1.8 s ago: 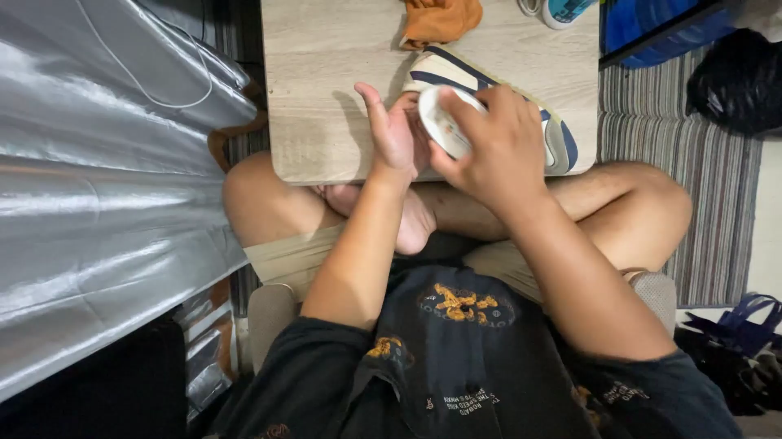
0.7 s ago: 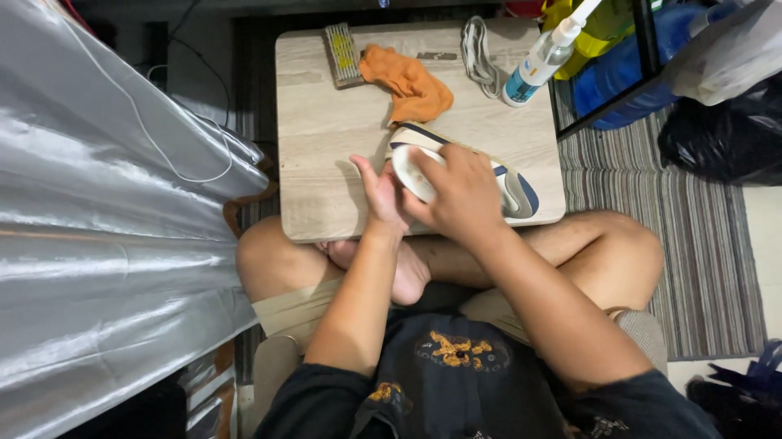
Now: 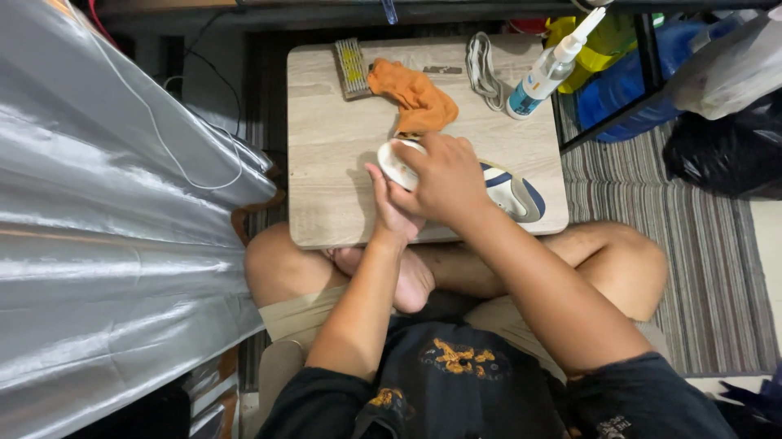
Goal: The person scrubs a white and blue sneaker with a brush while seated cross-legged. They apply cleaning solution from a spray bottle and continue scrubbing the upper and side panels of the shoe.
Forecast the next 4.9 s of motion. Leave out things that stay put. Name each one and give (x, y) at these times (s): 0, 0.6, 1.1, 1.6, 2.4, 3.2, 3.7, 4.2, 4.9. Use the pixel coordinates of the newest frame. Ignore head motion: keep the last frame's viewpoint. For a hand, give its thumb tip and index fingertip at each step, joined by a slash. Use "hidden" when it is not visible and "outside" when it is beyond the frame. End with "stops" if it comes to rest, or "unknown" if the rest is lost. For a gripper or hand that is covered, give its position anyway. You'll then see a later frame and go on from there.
white oval scrub brush: (403, 165) (451, 205) (408, 169) (415, 183) (554, 148) (519, 141) stops
white and blue sneaker: (489, 183) (465, 173) (490, 175) (484, 172) (461, 179) (462, 180) (464, 182) (463, 179) (430, 167)
clear spray bottle with blue label: (545, 76) (545, 76) (545, 76) (545, 76) (545, 76) (545, 76) (545, 76) (592, 94) (479, 223)
left hand: (365, 163)/(423, 150) (356, 161)/(426, 150) (362, 162)/(416, 145) (354, 170)/(417, 151) (428, 176)/(426, 163) (433, 172)/(428, 165) (427, 173)/(426, 157) (398, 167)/(425, 157) (396, 168)/(424, 169)
right hand: (387, 185)/(393, 146) (436, 221)/(445, 187) (394, 189)/(397, 152) (401, 203)/(405, 163) (574, 133)/(547, 138) (544, 127)/(545, 149) (538, 71)/(610, 31) (590, 61)/(625, 3) (435, 183)/(422, 180)

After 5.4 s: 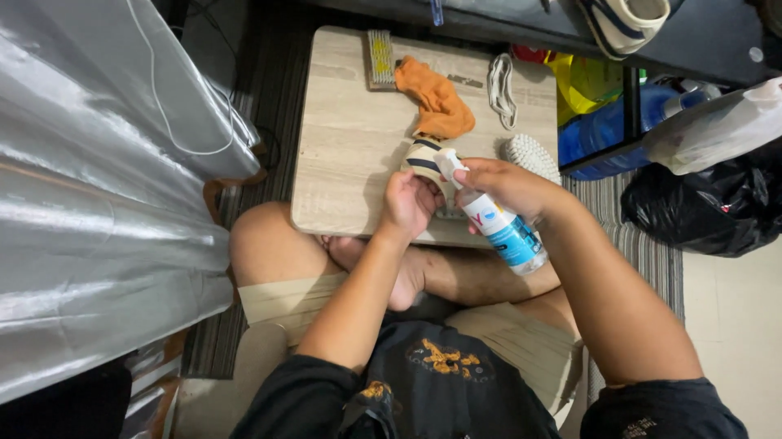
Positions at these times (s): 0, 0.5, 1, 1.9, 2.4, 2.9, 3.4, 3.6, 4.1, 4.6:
white oval scrub brush: (532, 160) (532, 160) (532, 160) (532, 160) (533, 160) (503, 164) (459, 187) (452, 202) (425, 169) (443, 183)
white and blue sneaker: (436, 168) (434, 167) (436, 166) (470, 188) (470, 189) (456, 183) (493, 191) (487, 186) (495, 199) (500, 199)
clear spray bottle with blue label: (497, 223) (496, 221) (503, 222) (563, 110) stops
left hand: (409, 167)/(438, 169) (408, 168)/(437, 169) (409, 167)/(437, 167) (400, 158)/(436, 162) (396, 159)/(428, 168) (415, 168)/(434, 175) (403, 156)/(432, 164) (398, 155)/(443, 160) (368, 161)/(433, 155) (384, 161)/(446, 162)
right hand: (458, 178)/(442, 177) (454, 179)/(440, 182) (462, 180)/(449, 178) (573, 95)/(608, 75) (516, 174)/(547, 150) (496, 183)/(529, 129) (440, 209)/(447, 180) (442, 220)/(442, 184) (411, 189)/(408, 156) (426, 204)/(425, 176)

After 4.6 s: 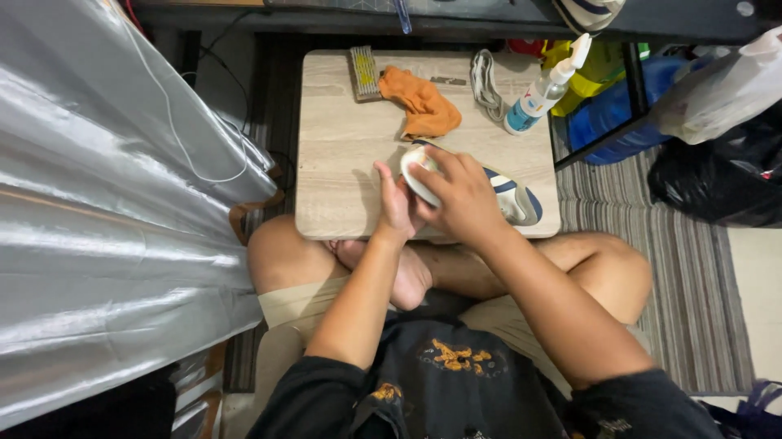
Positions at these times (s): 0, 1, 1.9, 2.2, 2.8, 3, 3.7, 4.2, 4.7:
white oval scrub brush: (424, 174) (418, 161) (426, 169) (422, 171) (433, 174) (414, 152) (444, 196) (411, 169) (436, 183)
white and blue sneaker: (489, 185) (488, 184) (487, 185) (484, 185) (487, 183) (480, 185) (473, 176) (475, 183) (484, 180)
left hand: (374, 162)/(433, 157) (372, 167)/(419, 199) (374, 160)/(432, 156) (369, 159)/(429, 155) (379, 159)/(439, 158) (373, 160)/(426, 148) (373, 159)/(437, 152) (361, 166)/(410, 156) (366, 157)/(427, 166)
right hand: (416, 198)/(409, 170) (403, 181)/(405, 151) (411, 185)/(414, 159) (409, 189)/(411, 162) (415, 189)/(422, 162) (396, 169)/(402, 139) (427, 204)/(433, 182) (395, 183)/(397, 160) (420, 199)/(424, 173)

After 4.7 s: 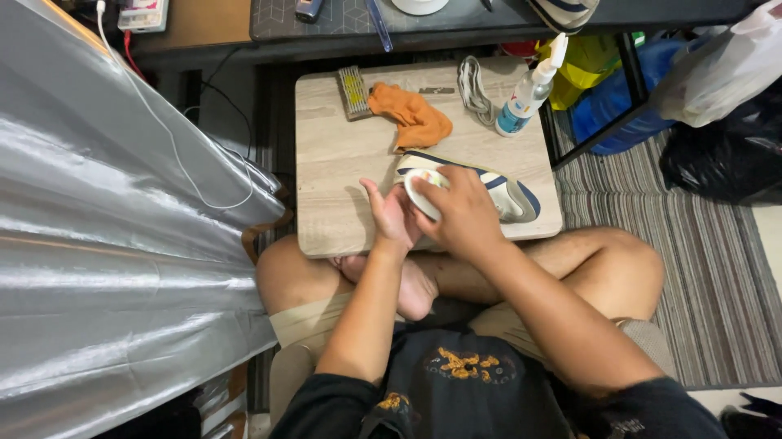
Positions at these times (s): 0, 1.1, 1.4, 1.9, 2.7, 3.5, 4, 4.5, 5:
white oval scrub brush: (428, 193) (416, 181) (389, 165) (418, 173) (435, 205) (394, 161) (450, 201) (412, 163) (443, 199)
white and blue sneaker: (477, 185) (490, 186) (481, 190) (498, 191) (471, 182) (476, 189) (461, 179) (461, 204) (469, 180)
left hand: (358, 172)/(420, 176) (360, 174)/(414, 167) (365, 179)/(417, 166) (363, 177)/(419, 165) (362, 164)/(432, 167) (363, 175)/(411, 155) (369, 174)/(436, 161) (387, 188)/(433, 171) (372, 180)/(435, 170)
right hand: (415, 209)/(416, 184) (410, 204)/(405, 177) (381, 185)/(376, 162) (408, 197)/(407, 169) (425, 225)/(424, 197) (380, 182)/(380, 159) (439, 223)/(438, 192) (402, 184)/(394, 159) (433, 222)/(432, 193)

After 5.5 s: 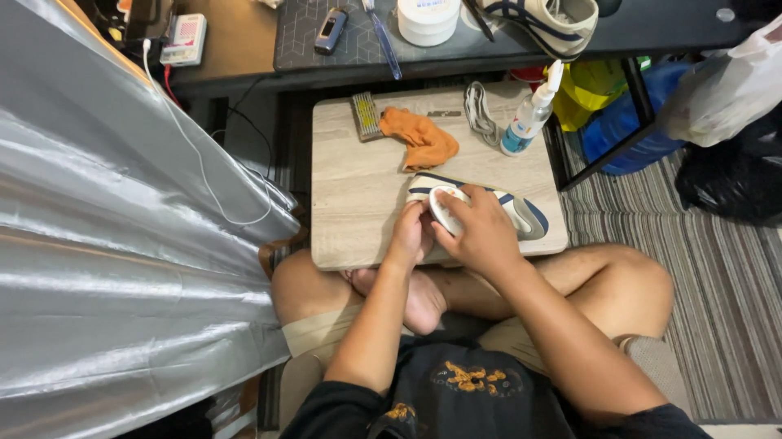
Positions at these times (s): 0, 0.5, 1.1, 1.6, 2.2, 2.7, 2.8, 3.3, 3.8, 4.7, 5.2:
white oval scrub brush: (451, 209) (464, 221) (467, 220) (465, 237) (473, 233) (459, 232) (463, 232) (410, 187) (395, 190) (409, 190) (403, 188)
white and blue sneaker: (481, 198) (474, 199) (470, 197) (470, 202) (463, 197) (463, 196) (463, 197) (484, 201) (473, 196) (486, 190) (483, 191)
left hand: (430, 199)/(432, 205) (432, 195)/(430, 206) (431, 196)/(427, 206) (430, 192)/(425, 203) (424, 193)/(420, 203) (424, 194)/(422, 203) (425, 193)/(424, 200) (398, 201)/(410, 203) (405, 199)/(424, 198) (432, 205)/(436, 200) (434, 201)/(433, 196)
right hand: (436, 224)/(439, 197) (447, 232)/(451, 207) (452, 234)/(455, 209) (454, 251)/(456, 226) (458, 246)/(472, 213) (443, 244)/(450, 215) (448, 247)/(458, 216) (399, 208)/(398, 180) (387, 212)/(385, 188) (403, 209)/(398, 187) (400, 210)/(392, 185)

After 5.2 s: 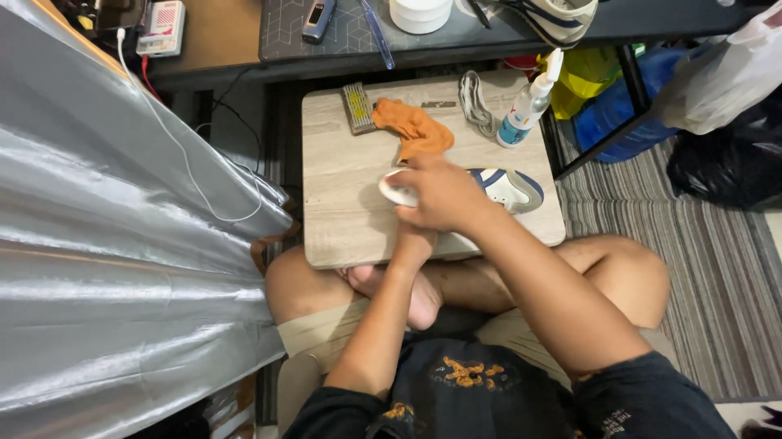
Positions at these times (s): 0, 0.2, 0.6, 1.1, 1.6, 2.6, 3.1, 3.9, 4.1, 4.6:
white oval scrub brush: (402, 188) (384, 197) (415, 190) (452, 219) (405, 196) (402, 186) (449, 231) (398, 183) (422, 219) (424, 195)
white and blue sneaker: (484, 189) (472, 193) (486, 191) (467, 194) (478, 203) (476, 202) (471, 199) (472, 203) (473, 202) (491, 208)
left hand: (434, 199)/(432, 195) (433, 198)/(433, 194) (429, 203)/(429, 200) (402, 202)/(421, 195) (383, 195)/(425, 186) (369, 200)/(421, 179) (369, 195)/(430, 182) (368, 196)/(410, 176) (367, 194)/(419, 189) (375, 191)/(427, 201)
right hand: (399, 211)/(390, 185) (380, 216)/(372, 195) (409, 214)/(402, 188) (440, 239)/(443, 209) (394, 214)/(396, 188) (388, 204)/(389, 174) (436, 246)/(437, 218) (384, 201)/(386, 172) (411, 234)/(409, 208) (408, 206)/(415, 182)

